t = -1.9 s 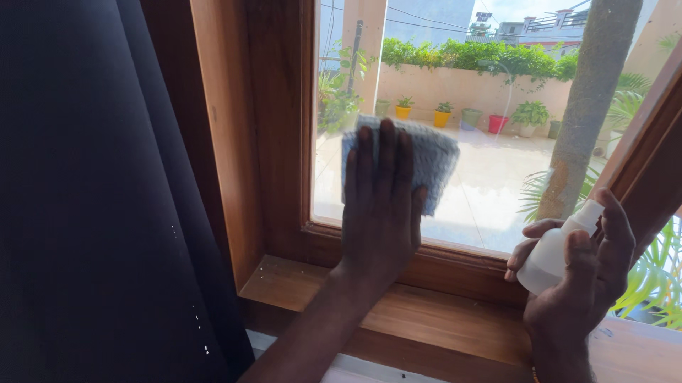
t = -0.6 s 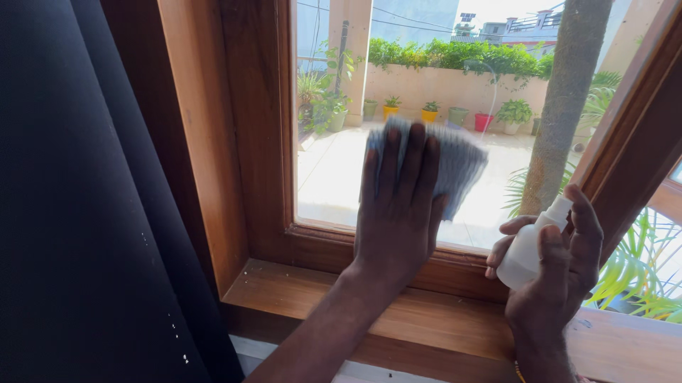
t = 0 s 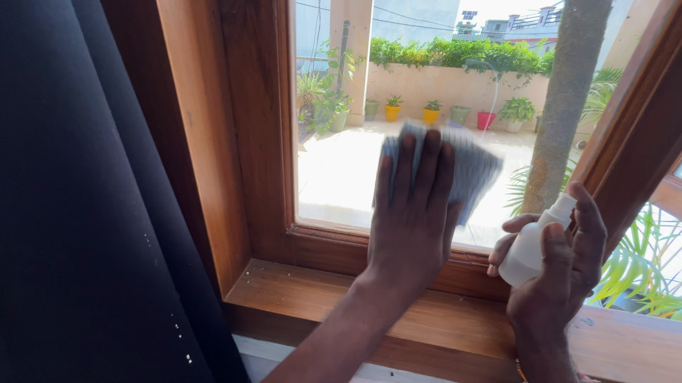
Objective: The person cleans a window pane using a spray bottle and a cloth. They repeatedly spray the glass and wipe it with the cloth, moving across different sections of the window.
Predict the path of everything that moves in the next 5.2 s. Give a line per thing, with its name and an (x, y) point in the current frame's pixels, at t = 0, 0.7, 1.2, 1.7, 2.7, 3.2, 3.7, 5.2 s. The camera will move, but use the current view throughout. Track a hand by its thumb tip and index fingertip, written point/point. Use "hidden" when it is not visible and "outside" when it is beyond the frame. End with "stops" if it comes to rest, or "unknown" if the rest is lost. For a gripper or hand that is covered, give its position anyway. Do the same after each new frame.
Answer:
blue-grey patterned cloth: (437, 173) (446, 153) (456, 188) (469, 172) (476, 189) (483, 175) (487, 175) (491, 177)
left hand: (460, 203)/(445, 145) (465, 190)/(449, 130) (477, 216)/(470, 158) (487, 209)/(480, 145) (497, 219)/(487, 159) (500, 212)/(490, 150) (504, 213)/(495, 151) (508, 212)/(499, 150)

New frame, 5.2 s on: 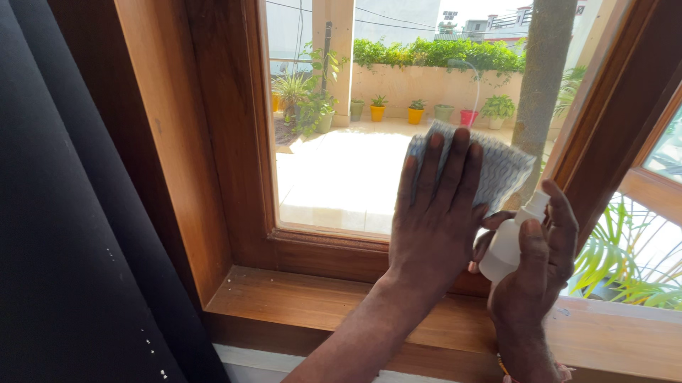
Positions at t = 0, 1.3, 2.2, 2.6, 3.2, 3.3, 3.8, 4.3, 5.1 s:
blue-grey patterned cloth: (468, 173) (467, 176) (474, 214) (475, 204) (459, 212) (472, 196) (485, 191) (488, 204) (474, 204)
small white spray bottle: (509, 243) (468, 224) (405, 194) (386, 198) (390, 200) (390, 202) (391, 203) stops
left hand: (486, 207)/(474, 146) (477, 224)/(469, 196) (433, 206)/(413, 169) (408, 210)/(390, 167) (408, 209)/(394, 171) (408, 209)/(394, 173) (411, 211)/(396, 176) stops
right hand: (531, 223)/(545, 180) (505, 213)/(478, 200) (457, 221)/(472, 198) (461, 209)/(482, 186) (440, 212)/(456, 199) (453, 191)/(470, 180) (463, 185)/(486, 173) (465, 197)/(487, 187) (450, 201)/(469, 189)

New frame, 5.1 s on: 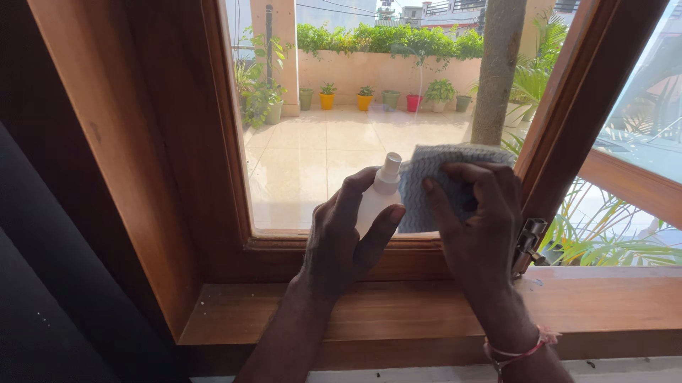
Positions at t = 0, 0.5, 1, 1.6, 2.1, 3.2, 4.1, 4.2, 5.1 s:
blue-grey patterned cloth: (455, 189) (468, 180) (469, 185) (454, 210) (442, 200) (398, 183) (331, 208) (324, 189) (342, 184)
small white spray bottle: (379, 199) (377, 199) (376, 200) (371, 197) (331, 200) (253, 241) (217, 253) (215, 254) (226, 249)
left hand: (402, 206)/(382, 172) (395, 206)/(380, 171) (394, 206)/(378, 172) (388, 200)/(371, 171) (348, 199)/(335, 176) (258, 236)/(257, 214) (243, 248)/(212, 224) (240, 249)/(212, 226) (251, 252)/(218, 216)
right hand: (430, 189)/(449, 175) (446, 176)/(466, 164) (447, 181)/(469, 171) (431, 204)/(450, 193) (418, 193)/(435, 180) (368, 190)/(395, 165) (309, 211)/(321, 185) (302, 193)/(317, 166) (322, 186)/(335, 157)

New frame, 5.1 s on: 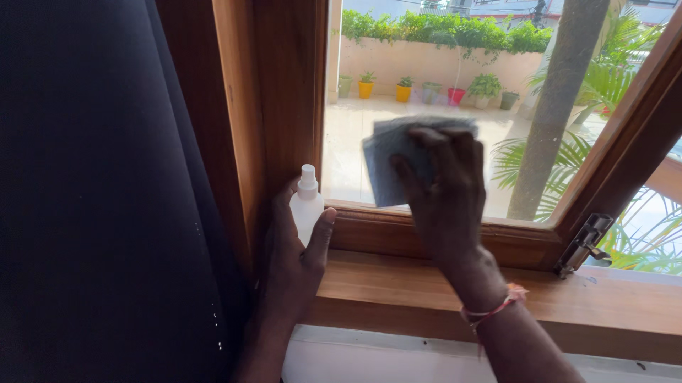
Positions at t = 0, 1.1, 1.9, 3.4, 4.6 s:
blue-grey patterned cloth: (419, 161) (436, 162) (388, 166) (451, 164) (466, 190)
left hand: (330, 214)/(301, 181) (328, 218)/(305, 181) (327, 219)/(307, 182) (332, 220)/(313, 185) (339, 220)/(319, 192)
right hand: (399, 162)/(417, 135) (413, 160)/(433, 137) (371, 170)/(383, 145) (426, 158)/(446, 141) (442, 185)/(465, 168)

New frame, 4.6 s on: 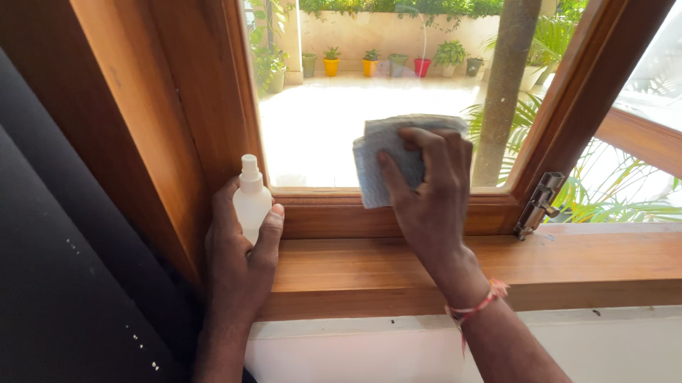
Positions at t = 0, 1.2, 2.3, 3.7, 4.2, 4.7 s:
blue-grey patterned cloth: (409, 161) (484, 121) (451, 171) (419, 155) (399, 146) (389, 152)
right hand: (385, 158)/(404, 137) (457, 115)/(489, 96) (426, 164)/(450, 145) (396, 151)/(416, 133) (376, 147)/(394, 127) (367, 148)/(384, 132)

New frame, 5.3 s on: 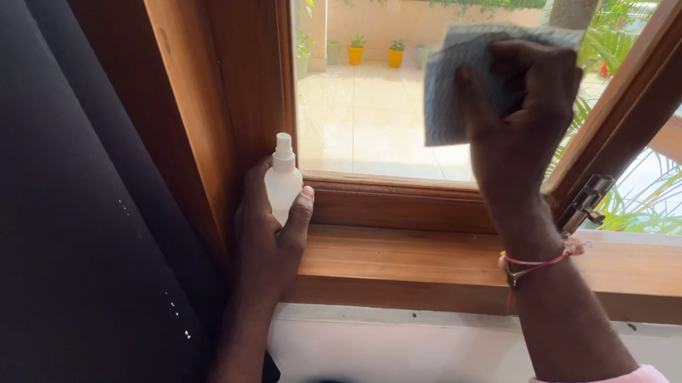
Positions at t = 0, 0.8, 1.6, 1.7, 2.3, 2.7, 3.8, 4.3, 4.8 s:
blue-grey patterned cloth: (496, 85) (457, 128) (478, 134) (471, 134) (475, 139) (482, 131) (521, 130) (510, 143) (489, 159)
small white spray bottle: (283, 181) (287, 182) (348, 124) (350, 126) (352, 133) (348, 132) (354, 132) stops
left hand: (307, 191)/(282, 159) (317, 193)/(284, 151) (380, 148)/(351, 109) (381, 151)/(354, 111) (379, 153)/(348, 114) (377, 150)/(345, 116) (380, 154)/(352, 118) stops
right hand: (462, 80)/(492, 62) (434, 121)/(457, 112) (452, 126)/(476, 112) (440, 134)/(469, 111) (448, 137)/(477, 120) (460, 142)/(483, 121) (484, 127)/(513, 114) (476, 140)/(504, 124) (454, 151)/(481, 140)

